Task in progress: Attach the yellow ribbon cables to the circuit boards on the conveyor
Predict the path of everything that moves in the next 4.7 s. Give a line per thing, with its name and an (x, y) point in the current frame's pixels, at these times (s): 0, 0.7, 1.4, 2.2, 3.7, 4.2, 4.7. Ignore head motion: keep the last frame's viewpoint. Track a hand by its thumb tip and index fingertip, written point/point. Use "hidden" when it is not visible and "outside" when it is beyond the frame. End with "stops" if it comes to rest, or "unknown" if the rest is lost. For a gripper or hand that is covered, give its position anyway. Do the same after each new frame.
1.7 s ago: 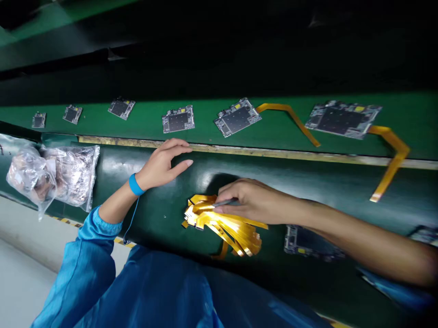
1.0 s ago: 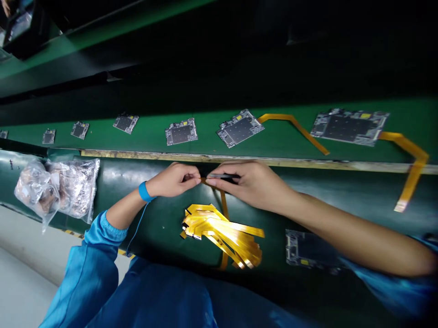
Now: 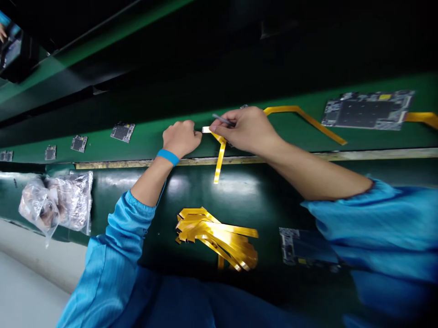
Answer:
yellow ribbon cable: (222, 146) (231, 145) (248, 142) (266, 147) (303, 137) stops
yellow ribbon cable: hidden hidden hidden hidden hidden (213, 193) (215, 183)
metal tweezers: (223, 120) (221, 123) (229, 118) (244, 118) (209, 220) (217, 181) (217, 163)
left hand: (191, 133)/(190, 137) (192, 149)/(197, 137) (207, 154)/(213, 135) (219, 152)/(225, 132) (191, 156)/(192, 147) (191, 159)/(188, 170) (194, 163)/(190, 168)
right hand: (206, 129)/(209, 132) (208, 128)/(211, 132) (216, 127)/(222, 128) (227, 122)/(232, 125) (205, 224)/(208, 228) (195, 186)/(207, 191) (197, 165)/(204, 171)

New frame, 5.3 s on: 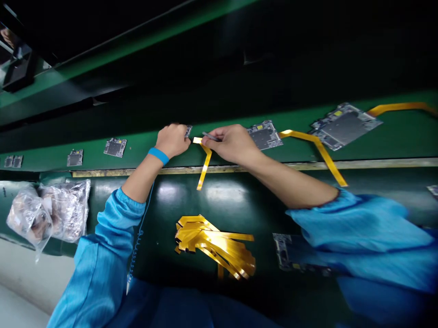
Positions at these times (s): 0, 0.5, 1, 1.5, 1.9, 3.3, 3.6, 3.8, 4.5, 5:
yellow ribbon cable: (208, 156) (205, 152) (211, 154) (216, 151) (221, 151) (249, 160) stops
yellow ribbon cable: hidden hidden hidden hidden hidden hidden hidden hidden (207, 198) (200, 162)
metal tweezers: (212, 137) (211, 134) (218, 134) (224, 132) (229, 131) (203, 230) (205, 229) (207, 221) (206, 181) (204, 144)
left hand: (182, 138)/(183, 140) (180, 146)/(186, 140) (186, 152)/(193, 140) (193, 154)/(201, 139) (202, 155)/(209, 138) (182, 154)/(183, 143) (172, 156)/(173, 148) (173, 161)/(175, 156) (184, 183)/(181, 187) (174, 147)/(174, 148)
right hand: (196, 141)/(202, 145) (197, 140)/(204, 141) (202, 140)/(208, 141) (210, 139)/(214, 139) (216, 138)/(218, 139) (200, 233)/(201, 234) (200, 237)/(207, 240) (191, 230)/(206, 234) (188, 185)/(198, 189) (186, 148)/(190, 148)

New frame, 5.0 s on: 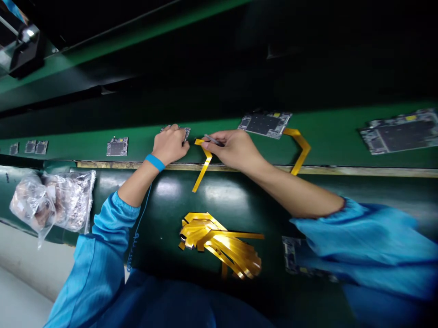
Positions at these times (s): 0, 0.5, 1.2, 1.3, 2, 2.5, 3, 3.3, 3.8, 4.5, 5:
yellow ribbon cable: (208, 159) (206, 154) (214, 155) (217, 155) (227, 155) (234, 155) (238, 154) (252, 158) (261, 160) (290, 162) (290, 162)
metal tweezers: (214, 140) (212, 136) (219, 137) (221, 137) (231, 136) (238, 134) (243, 134) (245, 130) (257, 132) (215, 227) (228, 204)
left hand: (182, 142)/(181, 143) (184, 141)/(184, 143) (187, 140)/(189, 145) (188, 143)/(191, 144) (194, 156)/(202, 141) (203, 157)/(210, 140) (214, 158)/(222, 140) (218, 158)/(227, 140) (228, 155)/(237, 138) (191, 157)/(192, 149) (194, 169)/(195, 170)
right hand: (195, 144)/(199, 143) (199, 141)/(200, 141) (204, 142)/(205, 141) (203, 142)/(206, 140) unknown

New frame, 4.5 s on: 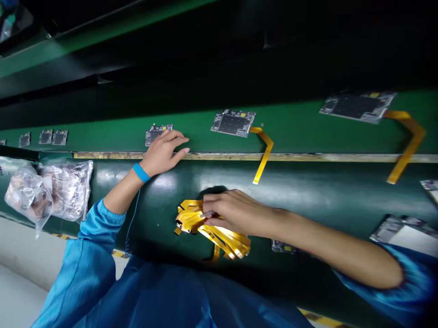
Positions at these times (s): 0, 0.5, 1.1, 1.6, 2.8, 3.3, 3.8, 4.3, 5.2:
yellow ribbon cable: hidden (211, 202) (213, 179) (214, 150) (227, 150) (232, 148) (244, 151) (254, 155) (273, 154)
metal tweezers: (209, 215) (220, 192) (217, 169) (220, 137) (223, 134) (226, 130) (233, 133) (240, 133) (209, 192)
left hand: (187, 148)/(188, 141) (190, 160)/(190, 161) (195, 170)/(188, 175) (186, 140)/(185, 143) (195, 156)/(203, 143) (202, 158)/(208, 142) (212, 157)/(217, 140) (220, 156)/(225, 140) (171, 147)/(174, 138)
right hand: (208, 219)/(210, 221) (202, 197)/(212, 205) (200, 171)/(200, 172) (202, 139)/(203, 139) (205, 138)/(210, 142) (209, 138)/(216, 140) (222, 136)/(222, 134) (228, 135)/(228, 138) (199, 192)/(201, 198)

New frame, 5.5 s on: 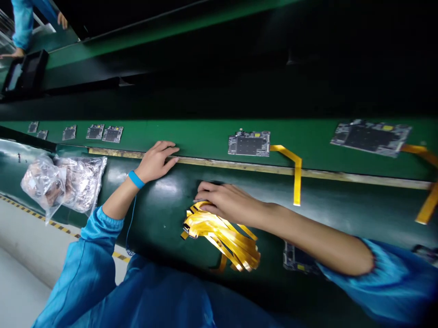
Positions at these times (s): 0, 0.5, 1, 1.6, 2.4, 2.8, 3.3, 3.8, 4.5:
yellow ribbon cable: hidden hidden (211, 215) (206, 173) (218, 151) (219, 151) (232, 154) (240, 154) (246, 154)
dark circuit board: (113, 134) (113, 134) (120, 136) (160, 136) (186, 136) (192, 136) (201, 136) (206, 137) (210, 138)
metal tweezers: (204, 198) (213, 202) (223, 195) (215, 156) (218, 134) (216, 136) (225, 137) (229, 135) (237, 135)
left hand: (175, 158)/(178, 150) (148, 151)/(151, 144) (120, 149)/(132, 130) (161, 147)/(172, 124) (191, 141)/(190, 142) (187, 150)/(189, 148) (200, 162)/(205, 146) (204, 163)/(209, 147) (211, 171)/(218, 155)
right hand: (202, 205)/(197, 206) (202, 205)/(206, 211) (206, 201)/(211, 209) (197, 162)/(201, 169) (203, 138)/(211, 145) (206, 140)/(209, 145) (207, 141)/(215, 146) (213, 141)/(222, 146) (222, 139)/(231, 147)

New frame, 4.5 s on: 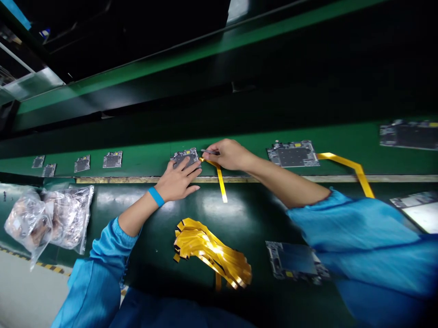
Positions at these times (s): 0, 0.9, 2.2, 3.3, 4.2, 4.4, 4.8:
yellow ribbon cable: (219, 169) (239, 176) (292, 167) stops
yellow ribbon cable: hidden hidden (204, 224) (177, 174) (178, 169) (180, 170) (184, 167)
dark circuit board: (185, 159) (197, 159) (241, 161) stops
metal tweezers: (211, 151) (224, 153) (197, 203) (178, 157) (177, 154) (178, 153) (181, 151)
left hand: (197, 186)/(200, 170) (212, 185)/(215, 171) (184, 212)/(184, 215) (153, 161)/(152, 162) (158, 164)/(159, 164) (160, 166)/(160, 163) (165, 175)/(167, 162)
right hand: (200, 156)/(210, 162) (213, 156)/(215, 158) (179, 214)/(190, 215) (164, 163)/(170, 165) (170, 159)/(172, 160) (171, 160)/(175, 162) (174, 159)/(177, 161)

